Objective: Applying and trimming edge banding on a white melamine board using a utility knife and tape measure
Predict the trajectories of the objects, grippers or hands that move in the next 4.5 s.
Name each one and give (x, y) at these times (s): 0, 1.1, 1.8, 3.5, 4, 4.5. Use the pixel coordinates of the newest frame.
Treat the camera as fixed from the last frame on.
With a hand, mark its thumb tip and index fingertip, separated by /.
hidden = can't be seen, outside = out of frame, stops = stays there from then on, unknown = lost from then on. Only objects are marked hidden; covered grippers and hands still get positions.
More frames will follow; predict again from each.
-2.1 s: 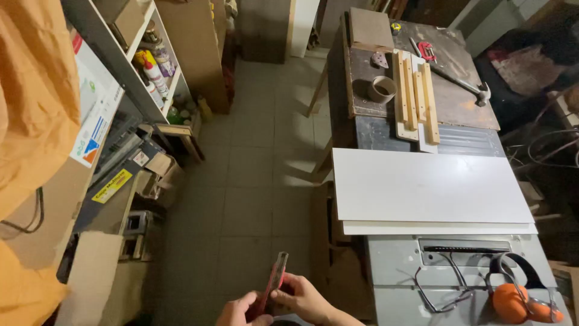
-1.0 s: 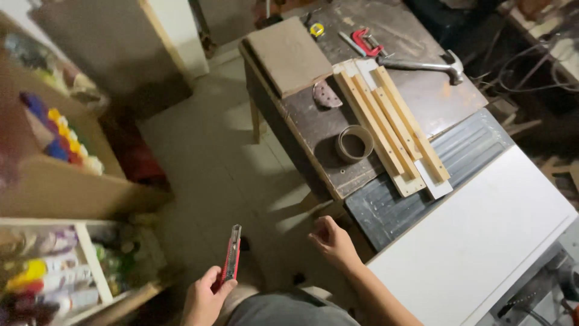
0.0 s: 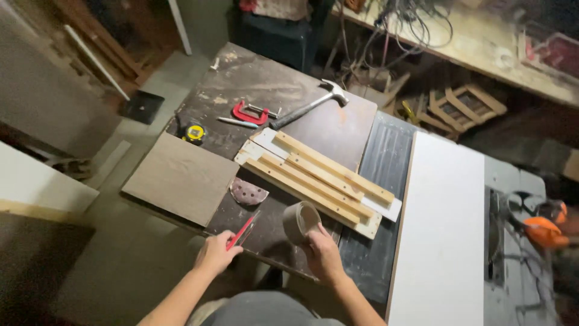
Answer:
red utility knife: (242, 231) (259, 217) stops
roll of brown edge banding: (301, 222) (304, 305) (385, 323) (382, 239) (412, 246) (376, 257)
left hand: (241, 249)/(235, 241) (306, 272)/(309, 270) (395, 227)/(401, 222) unknown
right hand: (302, 241)/(307, 244) outside/(312, 310) outside outside outside outside

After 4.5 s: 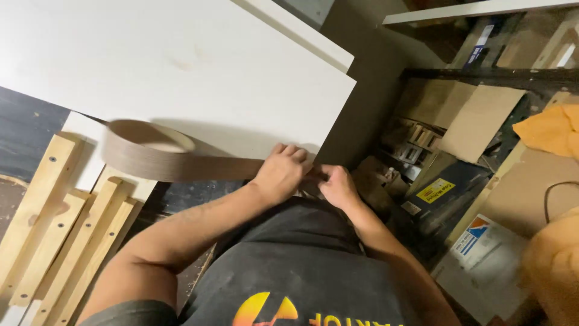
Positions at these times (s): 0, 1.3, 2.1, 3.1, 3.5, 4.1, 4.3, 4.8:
roll of brown edge banding: (185, 163) (308, 291) outside outside outside outside outside outside
left hand: (305, 175)/(305, 169) (295, 313)/(288, 318) outside outside outside outside outside outside
right hand: (315, 180)/(311, 176) (332, 262)/(334, 259) outside outside outside outside outside outside

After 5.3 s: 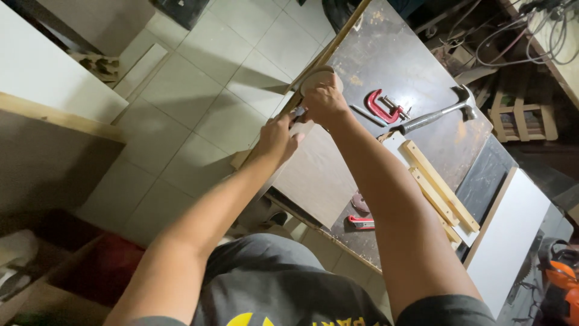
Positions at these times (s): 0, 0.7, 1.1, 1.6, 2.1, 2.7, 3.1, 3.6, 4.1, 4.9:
roll of brown edge banding: (308, 100) (297, 205) (325, 267) outside outside outside outside outside outside outside
left hand: (299, 136)/(294, 121) (281, 213)/(276, 213) (304, 262)/(298, 255) outside outside outside outside outside outside outside
right hand: (302, 118)/(307, 111) (297, 216)/(307, 209) (343, 279)/(348, 278) outside outside outside outside outside outside outside

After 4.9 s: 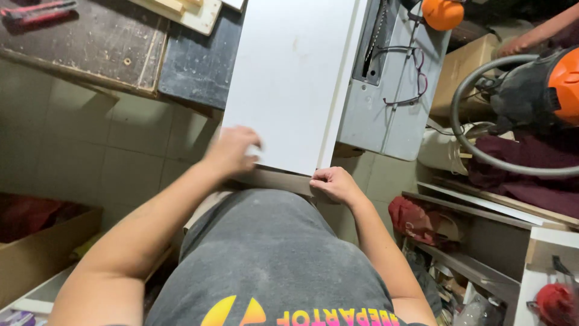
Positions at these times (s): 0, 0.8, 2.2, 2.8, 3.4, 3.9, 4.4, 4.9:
roll of brown edge banding: (279, 181) (277, 181) (266, 170) (266, 171) (266, 171) (272, 173) (220, 189) (141, 204)
left hand: (253, 158)/(259, 149) (240, 168)/(240, 165) (215, 153)/(216, 150) (217, 153)/(218, 151) (215, 153)/(216, 152) (214, 155)/(214, 154) (196, 193)/(198, 192) (127, 223)/(117, 228)
right hand: (312, 184)/(313, 186) (319, 189)/(324, 193) (317, 180)/(316, 177) (318, 180)/(316, 178) (319, 180)/(318, 180) (333, 183)/(336, 186) (276, 198)/(281, 187) (168, 218)/(170, 203)

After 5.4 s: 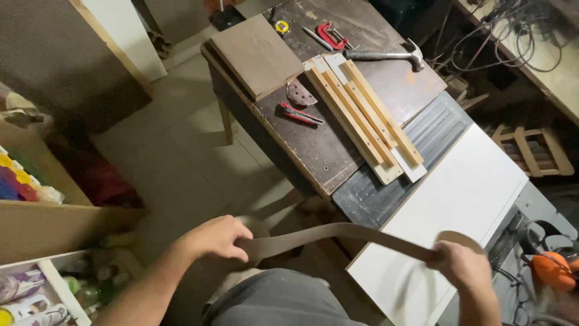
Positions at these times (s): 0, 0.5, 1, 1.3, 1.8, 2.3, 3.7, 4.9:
roll of brown edge banding: (339, 231) (343, 212) (379, 186) (359, 169) (360, 178) (369, 189) (284, 111) (270, 79)
small wood-grain panel: (257, 54) (257, 54) (257, 54) (257, 54) (257, 54) (257, 54) (257, 54) (247, 71)
left hand: (244, 259)/(239, 252) (306, 220)/(299, 205) (285, 155)/(277, 147) (306, 145)/(300, 139) (311, 150)/(309, 144) (307, 138)/(304, 123) (261, 74)/(262, 63) (221, 74)/(204, 76)
right hand: (427, 265)/(434, 261) (372, 224)/(385, 226) (459, 230)/(460, 242) (388, 195)/(398, 192) (339, 168)/(343, 166) (336, 166)/(335, 158) (291, 128)/(294, 117) (274, 99)/(286, 76)

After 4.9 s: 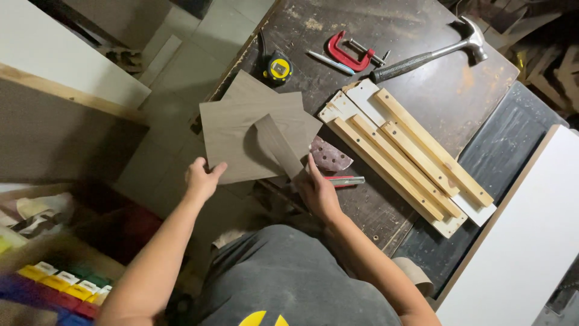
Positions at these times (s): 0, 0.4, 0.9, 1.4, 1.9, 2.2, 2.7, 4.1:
red utility knife: (342, 181) (342, 181) (340, 186) (298, 183) (278, 178) (281, 170) (281, 179) (285, 171)
roll of brown edge banding: (289, 161) (297, 170) (369, 191) (359, 188) (341, 181) (342, 183) (336, 182) (344, 179)
small wood-grain panel: (253, 136) (263, 137) (264, 143) stops
left hand: (228, 165)/(208, 167) (253, 186)/(239, 195) (324, 196)/(321, 182) (297, 208)/(290, 209) (285, 196)/(282, 187) (281, 191)/(280, 192) (283, 192)/(281, 177) (279, 180)/(283, 183)
right hand: (301, 186)/(308, 153) (308, 195)/(308, 168) (372, 199)/(381, 178) (365, 199)/(372, 177) (349, 193)/(354, 170) (348, 195)/(354, 173) (343, 195)/(348, 173) (352, 189)/(357, 168)

